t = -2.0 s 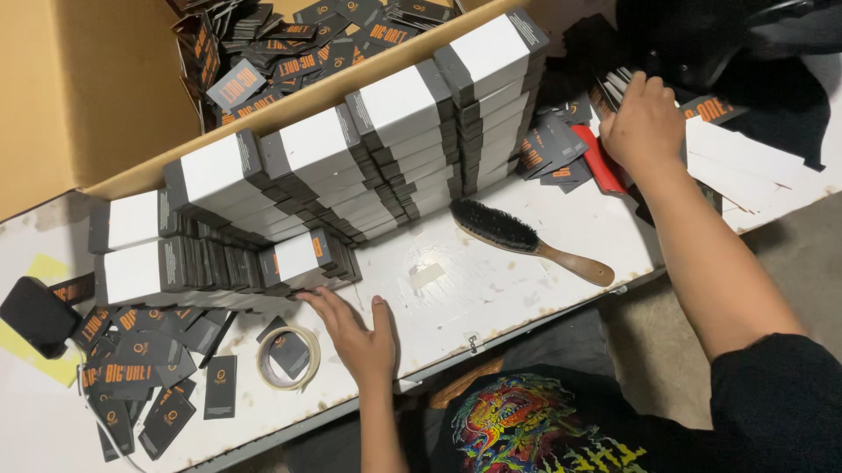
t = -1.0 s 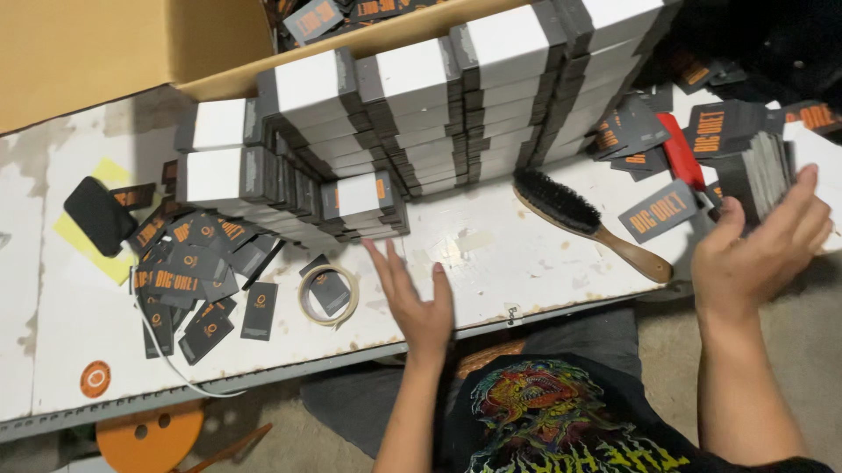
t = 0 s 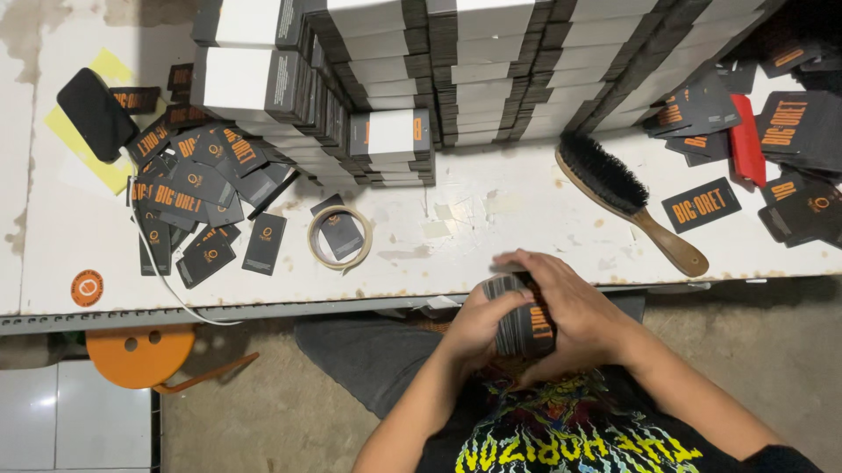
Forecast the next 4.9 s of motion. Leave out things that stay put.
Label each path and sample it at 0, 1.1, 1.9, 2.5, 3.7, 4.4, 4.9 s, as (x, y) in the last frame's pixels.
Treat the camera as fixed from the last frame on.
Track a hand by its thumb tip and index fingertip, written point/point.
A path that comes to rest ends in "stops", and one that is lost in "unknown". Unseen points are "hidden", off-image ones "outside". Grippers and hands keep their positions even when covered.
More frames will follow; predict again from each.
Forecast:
stack of black and orange cards: (518, 315) (523, 300) (536, 277) (541, 285) (539, 284) (546, 283) (558, 274)
left hand: (531, 290)/(538, 288) (514, 278)/(514, 281) (514, 280)/(508, 265) (512, 283)/(503, 270) (505, 279)/(504, 274) (524, 292)/(520, 275) (517, 290)/(509, 273)
right hand: (519, 378)/(514, 246) (542, 300)/(538, 305) (568, 255)/(574, 215) (610, 237)/(552, 224) (567, 259)/(567, 222) (572, 269)/(574, 213) (582, 249)/(585, 204)

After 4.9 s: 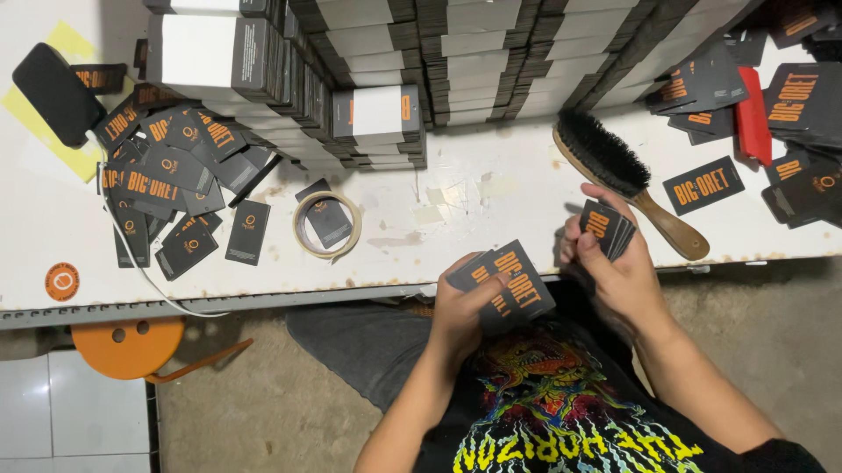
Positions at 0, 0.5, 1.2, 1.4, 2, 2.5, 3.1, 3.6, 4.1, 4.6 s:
stack of black and orange cards: (553, 260) (550, 259) (542, 270) (527, 278) (529, 278) (537, 287) (544, 276) (596, 256) (585, 254) (544, 265)
left hand: (510, 278)/(502, 260) (515, 279)/(512, 263) (517, 279)/(515, 265) (509, 279)/(512, 264) (517, 272)/(523, 265) (473, 252)/(507, 264) (533, 277)/(525, 265) (511, 264)/(514, 268) (494, 272)/(509, 262) (498, 271)/(513, 253)
right hand: (578, 234)/(582, 186) (565, 241)/(569, 189) (548, 306)/(557, 193) (522, 293)/(527, 217) (527, 292)/(538, 225) (534, 287)/(536, 266) (532, 313)/(550, 210) (563, 279)/(592, 201) (564, 261)/(584, 195) (526, 286)/(552, 211)

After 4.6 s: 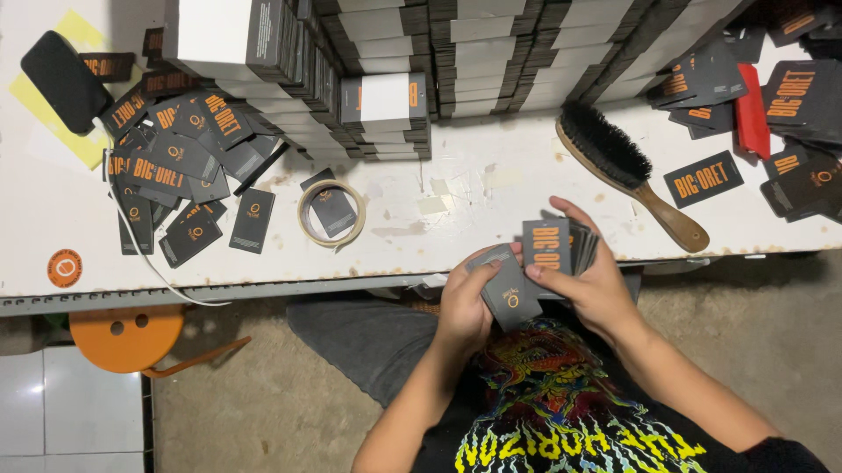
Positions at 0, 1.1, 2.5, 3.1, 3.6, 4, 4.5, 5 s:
stack of black and orange cards: (546, 256) (573, 258) (622, 302) (533, 227) (539, 209) (525, 213) stops
single black BIG ORET card: hidden (457, 277) (685, 196) (671, 182) stops
left hand: (502, 261)/(516, 245) (441, 265)/(454, 238) (757, 157)/(734, 132) (481, 200)/(507, 186) (494, 189)/(505, 177) (492, 191)/(498, 163) (509, 184)/(511, 157) (545, 240)/(519, 184)
right hand: (529, 276)/(554, 204) (568, 239)/(541, 216) (613, 325)/(606, 296) (537, 236)/(538, 213) (530, 227)/(558, 178) (524, 224)/(534, 195) (524, 228)/(537, 193) (529, 222)/(534, 200)

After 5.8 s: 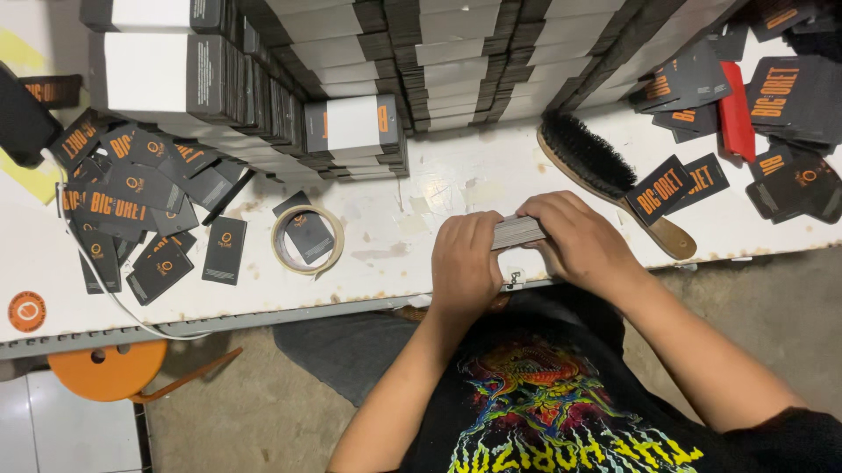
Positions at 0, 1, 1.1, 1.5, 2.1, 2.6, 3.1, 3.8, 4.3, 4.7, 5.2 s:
stack of black and orange cards: (517, 231) (511, 235) (515, 246) (502, 251) (522, 257) (522, 240) (523, 243) (522, 242) (524, 241) (517, 250) (521, 242)
wooden brush with black bristles: (613, 184) (613, 184) (613, 184) (613, 184) (613, 184) (613, 184) (613, 184) (613, 176) (600, 209) (562, 245) (600, 202)
left hand: (504, 234)/(501, 217) (516, 249)/(506, 223) (519, 264)/(512, 232) (513, 265)/(502, 237) (529, 264)/(520, 237) (500, 257)/(505, 231) (511, 260)/(504, 231) (509, 257)/(501, 235) (507, 257)/(502, 234) (516, 258)/(498, 245) (509, 260)/(501, 234)
right hand: (527, 241)/(523, 212) (534, 224)/(537, 222) (537, 237)/(540, 236) (531, 243)/(530, 242) (547, 256)/(526, 236) (553, 264)/(515, 136) (602, 205)/(645, 179) (618, 216)/(648, 195) (627, 274)/(630, 239) (600, 312)/(597, 270) (625, 267)/(627, 231)

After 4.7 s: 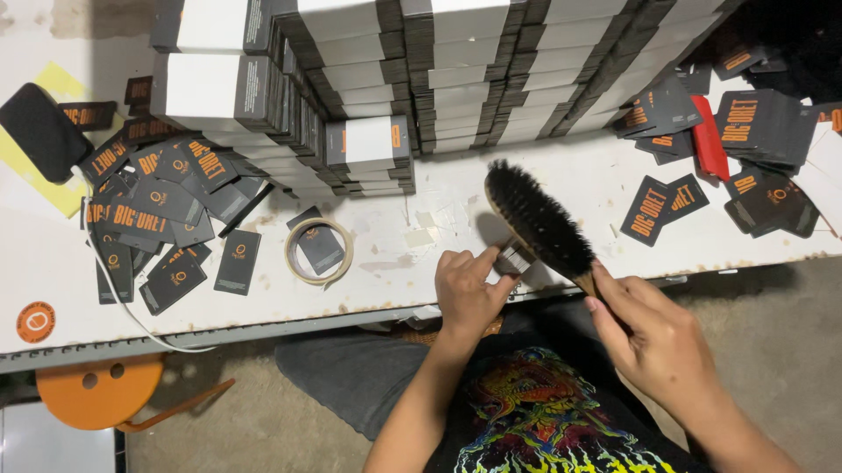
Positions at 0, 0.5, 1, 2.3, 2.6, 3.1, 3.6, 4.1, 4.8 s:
wooden brush with black bristles: (559, 247) (591, 211) (586, 197) (586, 197) (587, 202) (545, 249) (528, 259) (576, 187) (585, 195)
right hand: (596, 307)/(592, 268) (617, 269)/(617, 237) (534, 277)/(544, 219) (546, 255)/(556, 225) (607, 244)/(621, 224) (570, 299)/(572, 274) (552, 301)/(554, 275) (623, 212)/(636, 190) (829, 154)/(823, 165)

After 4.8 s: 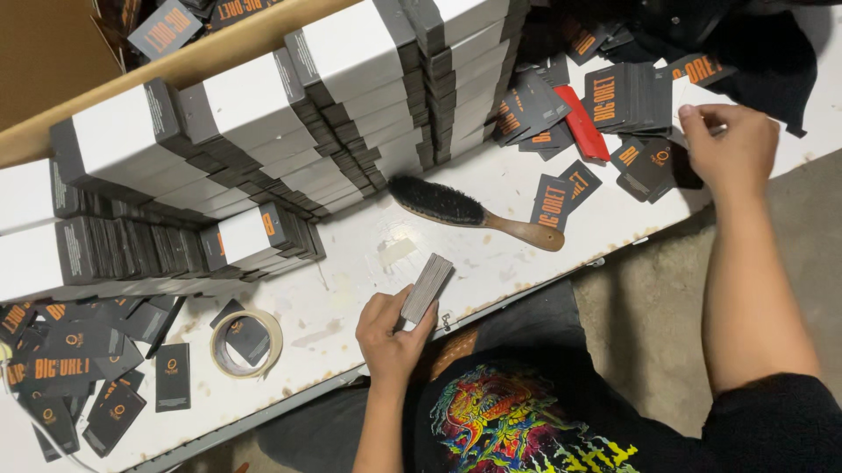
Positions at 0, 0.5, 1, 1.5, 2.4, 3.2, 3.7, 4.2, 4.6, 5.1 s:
stack of black and orange cards: (426, 289) (428, 290) (427, 289) (428, 292) (429, 290) (427, 288) (426, 288) (410, 306) (415, 303) (424, 289)
wooden brush with black bristles: (474, 214) (474, 214) (474, 214) (474, 214) (474, 214) (474, 214) (456, 223) (450, 225) stops
white paper strips: (697, 105) (680, 92) (691, 126) (710, 133) (661, 119) stops
right hand: (687, 108)/(688, 117) (636, 96)/(641, 90) (708, 144)/(725, 138) (715, 145)/(733, 119) (654, 139)/(653, 131) (519, 255)/(530, 208) (504, 255)/(505, 232) (412, 299)/(399, 280) (418, 292)/(401, 277) (462, 271)/(467, 224)

